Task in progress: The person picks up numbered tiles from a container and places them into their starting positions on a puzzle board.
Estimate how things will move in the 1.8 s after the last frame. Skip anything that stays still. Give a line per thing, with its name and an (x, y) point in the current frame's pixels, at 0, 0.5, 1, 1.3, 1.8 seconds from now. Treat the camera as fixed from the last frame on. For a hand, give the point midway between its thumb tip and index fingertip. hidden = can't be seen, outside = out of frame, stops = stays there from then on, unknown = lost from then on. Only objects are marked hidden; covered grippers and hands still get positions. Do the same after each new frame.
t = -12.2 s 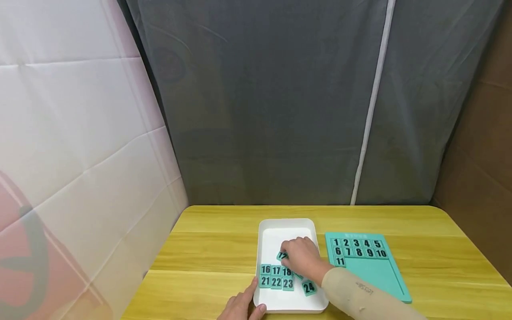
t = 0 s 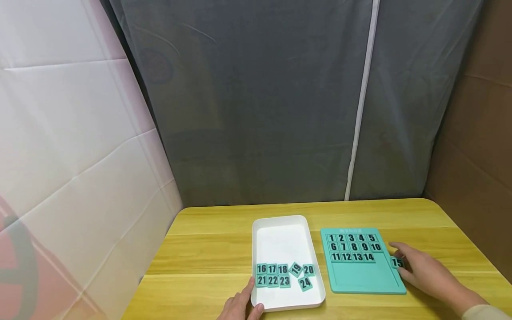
teal number 15 tile: (397, 262) (384, 260) (380, 257) (380, 258) hidden
right hand: (379, 255) (366, 254) (364, 254) (364, 253) (340, 248)

